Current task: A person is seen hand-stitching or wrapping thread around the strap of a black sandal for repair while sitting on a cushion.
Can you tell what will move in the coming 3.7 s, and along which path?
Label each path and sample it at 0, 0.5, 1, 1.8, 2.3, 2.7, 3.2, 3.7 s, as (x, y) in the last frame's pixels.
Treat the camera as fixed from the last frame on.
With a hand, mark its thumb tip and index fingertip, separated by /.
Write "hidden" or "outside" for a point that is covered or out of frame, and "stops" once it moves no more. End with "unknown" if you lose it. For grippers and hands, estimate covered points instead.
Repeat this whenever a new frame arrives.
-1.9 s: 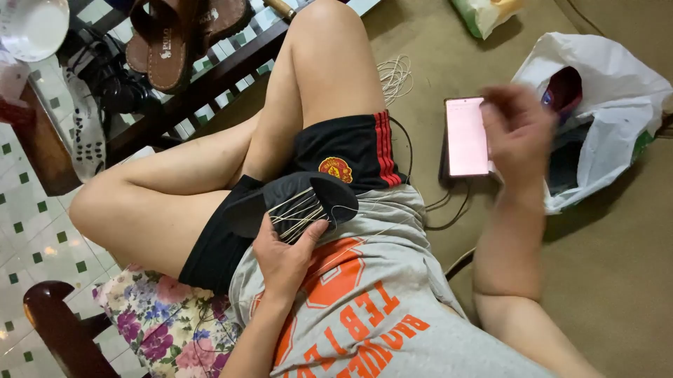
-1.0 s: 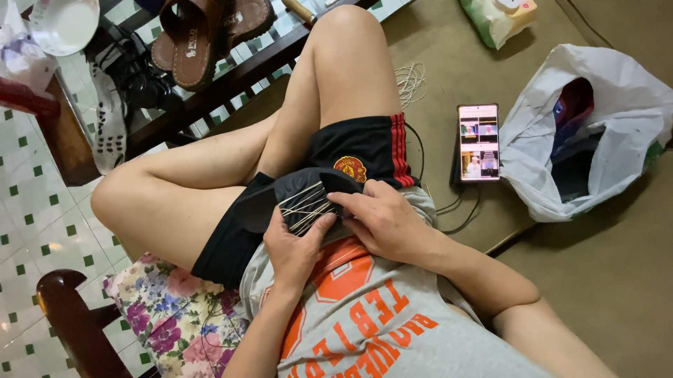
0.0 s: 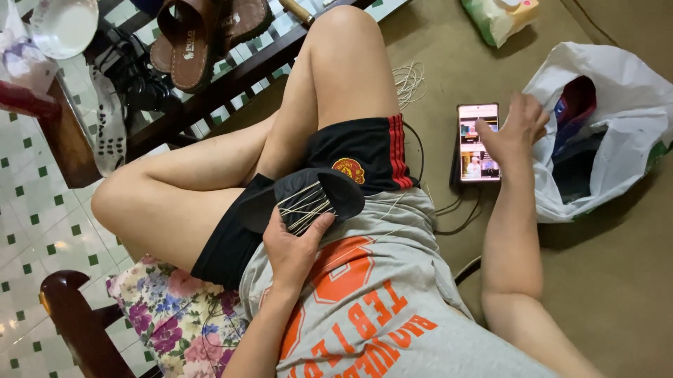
black slide sandal: (302, 200) (289, 199) (288, 202) (295, 197) (297, 194) (299, 195) (296, 202) (302, 244)
white thread: (306, 208) (285, 213) (291, 213) (299, 207) (306, 202) (307, 201) (305, 208) (301, 261)
left hand: (333, 210)/(306, 207) (314, 212)/(287, 209) (319, 216)/(293, 210) (324, 213)/(299, 204) (317, 213)/(305, 198) (309, 211)/(303, 202) (309, 215)/(305, 202) (301, 279)/(292, 248)
right hand: (476, 124)/(509, 98) (321, 219)/(308, 204) (331, 212)/(313, 197) (331, 216)/(319, 192) (334, 212)/(323, 186) (337, 213)/(327, 189) (335, 215)/(323, 195) (360, 254)/(346, 244)

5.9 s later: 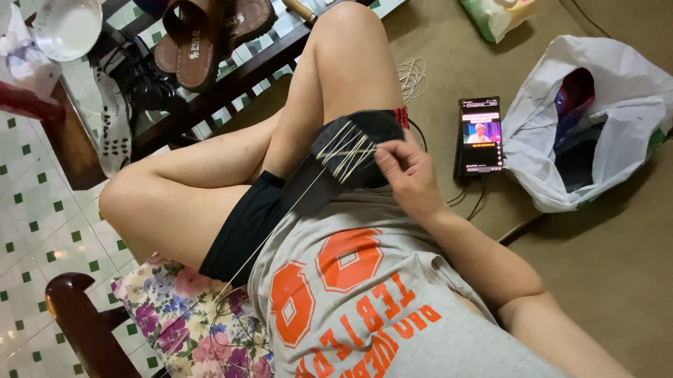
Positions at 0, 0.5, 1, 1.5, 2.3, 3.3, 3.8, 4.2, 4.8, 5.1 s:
black slide sandal: (342, 158) (363, 136) (359, 137) (358, 138) (358, 145) (375, 138) (259, 186) (274, 233) (278, 249) (295, 240)
white thread: (345, 153) (364, 132) (370, 129) (367, 130) (375, 144) (402, 141) (293, 190) (294, 240) (307, 255) (316, 255)
right hand: (378, 152)/(371, 154) (396, 135)/(391, 133) (399, 132)/(407, 111) (395, 131)/(411, 107) (468, 138)/(453, 136) (569, 147)/(535, 148) (659, 100)/(618, 54) (364, 219)/(349, 198) (341, 219)/(344, 229) (331, 216)/(354, 224)

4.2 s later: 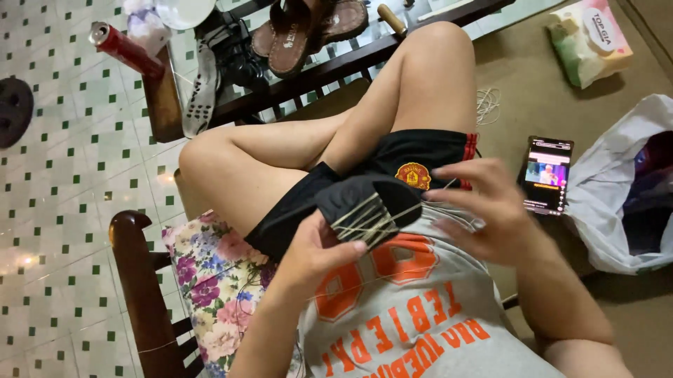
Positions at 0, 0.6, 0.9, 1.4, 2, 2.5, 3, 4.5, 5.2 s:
black slide sandal: (347, 212) (352, 226) (364, 224) (368, 227) (364, 228) (361, 234) (362, 226) (365, 218) (368, 221)
white thread: (365, 223) (373, 239) (381, 242) (392, 244) (386, 247) (383, 256) (378, 251) (373, 238) (375, 247)
left hand: (366, 248)/(360, 212) (373, 263)/(373, 218) (376, 267)/(369, 229) (377, 270)/(372, 242) (386, 262)/(387, 233) (378, 294)/(390, 245) (384, 241)/(383, 246) (382, 236)/(376, 233) (390, 253)/(384, 252)
right hand: (436, 219)/(427, 196) (414, 213)/(412, 224) (403, 209)/(421, 223) (401, 219)/(431, 227) (396, 220)/(422, 230) (404, 220)/(426, 230) (400, 222)/(415, 229) (401, 223)/(398, 224) (401, 225)/(406, 235)

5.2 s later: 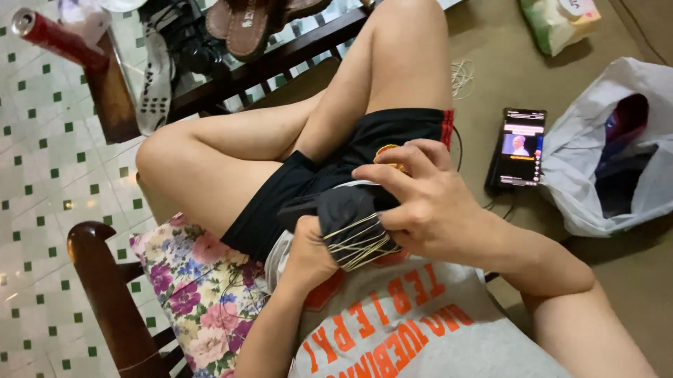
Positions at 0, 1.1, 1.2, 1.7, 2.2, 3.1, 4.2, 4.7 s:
black slide sandal: (347, 215) (357, 259) (356, 258) (358, 249) (355, 248) (347, 240) (419, 142) (471, 82)
white thread: (357, 242) (369, 291) (368, 290) (379, 280) (383, 274) (376, 263) hidden hidden
left hand: (374, 245)/(367, 246) (369, 284)/(366, 293) (363, 286)/(360, 294) (351, 283)/(379, 281) (362, 282)/(377, 282) (354, 269)/(351, 277) unknown
right hand: (382, 216)/(388, 226) (408, 258)/(411, 275) (407, 255)/(412, 273) (407, 246)/(406, 253) (406, 234)/(410, 245) (402, 221)/(411, 235) (485, 155)/(466, 148) (518, 117)/(517, 120)

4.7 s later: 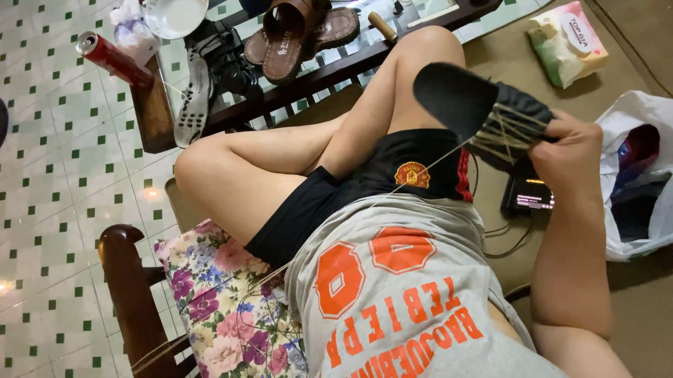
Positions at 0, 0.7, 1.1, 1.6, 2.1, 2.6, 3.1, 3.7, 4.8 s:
black slide sandal: (486, 110) (419, 153) (379, 154) (376, 202) (390, 214) (391, 216) stops
white thread: hidden (459, 179) (390, 183) (376, 224) (384, 243) (387, 249) (392, 243) stops
right hand: (529, 142)/(529, 145) (459, 173)/(458, 157) (407, 218)/(398, 191) (395, 281)/(373, 277) (408, 244)/(399, 203) (405, 249)/(394, 230) (411, 240)/(399, 222) (410, 235)/(398, 217) (405, 236)/(393, 222)

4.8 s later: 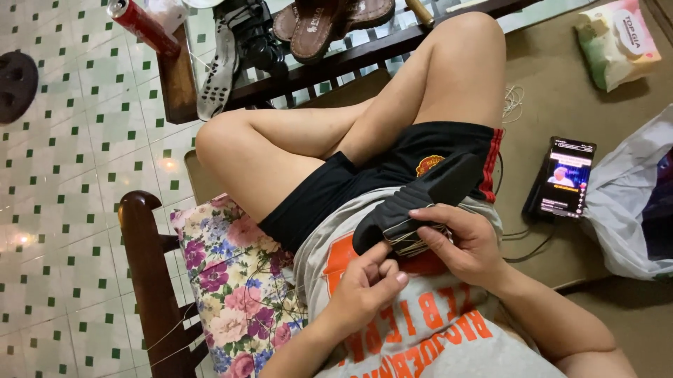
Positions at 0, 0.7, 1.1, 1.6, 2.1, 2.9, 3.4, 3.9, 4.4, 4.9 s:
black slide sandal: (415, 208) (415, 216) (416, 216) (410, 223) (416, 216) (419, 215) (422, 215) (423, 215) (425, 214) (421, 221)
white thread: (405, 233) (417, 240) (417, 240) (414, 249) (413, 248) (413, 246) (418, 242) (417, 242) (416, 242) (418, 252)
left hand: (407, 276)/(410, 254) (392, 254)/(404, 252) (379, 259)/(379, 264) (379, 245)/(370, 255) (379, 247)/(376, 254) (384, 253)/(383, 256) (384, 244)/(385, 243) (377, 250)/(380, 247) (384, 236)/(387, 237) (371, 236)/(375, 255)
right hand: (422, 231)/(412, 216) (438, 222)/(446, 216) (423, 226)/(410, 226) (416, 245)/(419, 255) (403, 243)/(409, 245) (402, 237)/(410, 242) (406, 232)/(410, 239) (404, 236)/(416, 241) (411, 230)/(429, 240) (415, 247)/(410, 249)

